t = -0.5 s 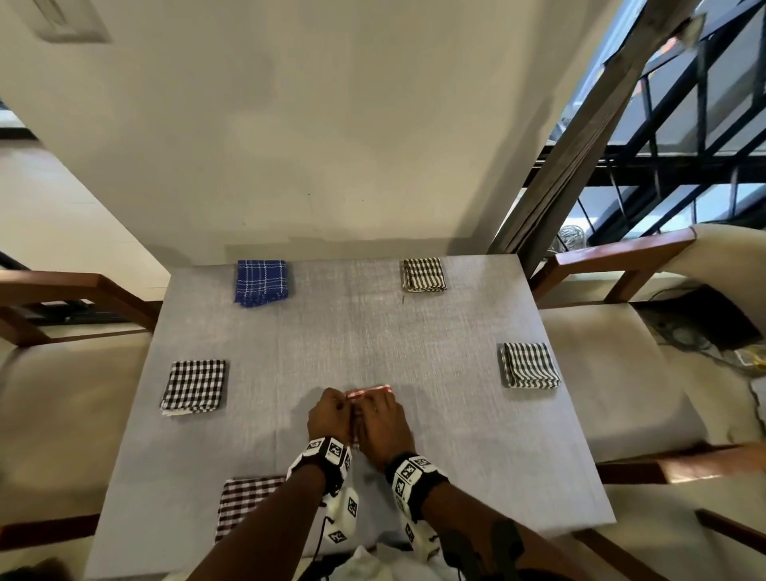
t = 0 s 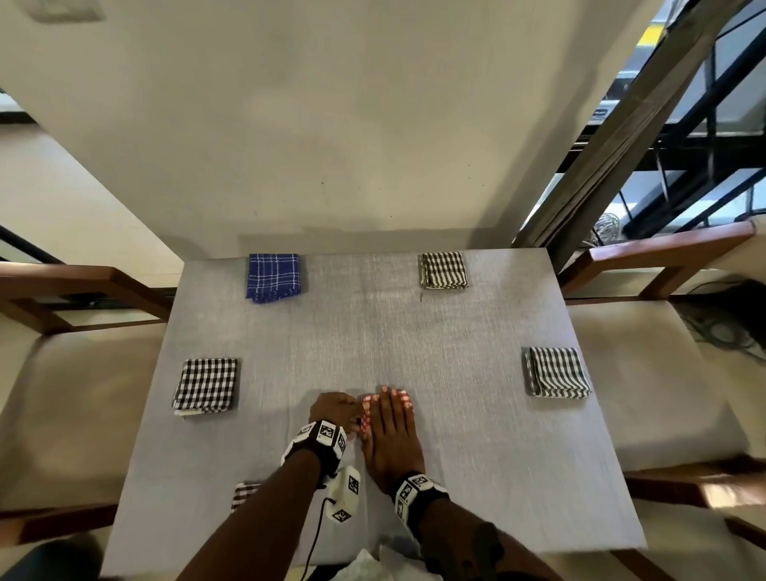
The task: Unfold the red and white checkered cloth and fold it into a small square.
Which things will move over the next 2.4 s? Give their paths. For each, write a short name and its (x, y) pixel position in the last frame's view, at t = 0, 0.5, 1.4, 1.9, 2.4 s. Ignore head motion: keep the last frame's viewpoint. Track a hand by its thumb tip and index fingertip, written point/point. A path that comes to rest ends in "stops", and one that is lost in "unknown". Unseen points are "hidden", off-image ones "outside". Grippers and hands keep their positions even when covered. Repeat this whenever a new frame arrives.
red and white checkered cloth: (385, 413) (387, 411) (389, 421) (469, 491) (481, 504)
left hand: (372, 409)/(363, 413) (361, 409)/(359, 410) (375, 429)/(366, 433) (450, 503)/(442, 508) (461, 513)/(458, 521)
right hand: (366, 430)/(374, 398) (367, 428)/(375, 396) (413, 421)/(420, 417) (493, 484)/(496, 485) (507, 502)/(508, 495)

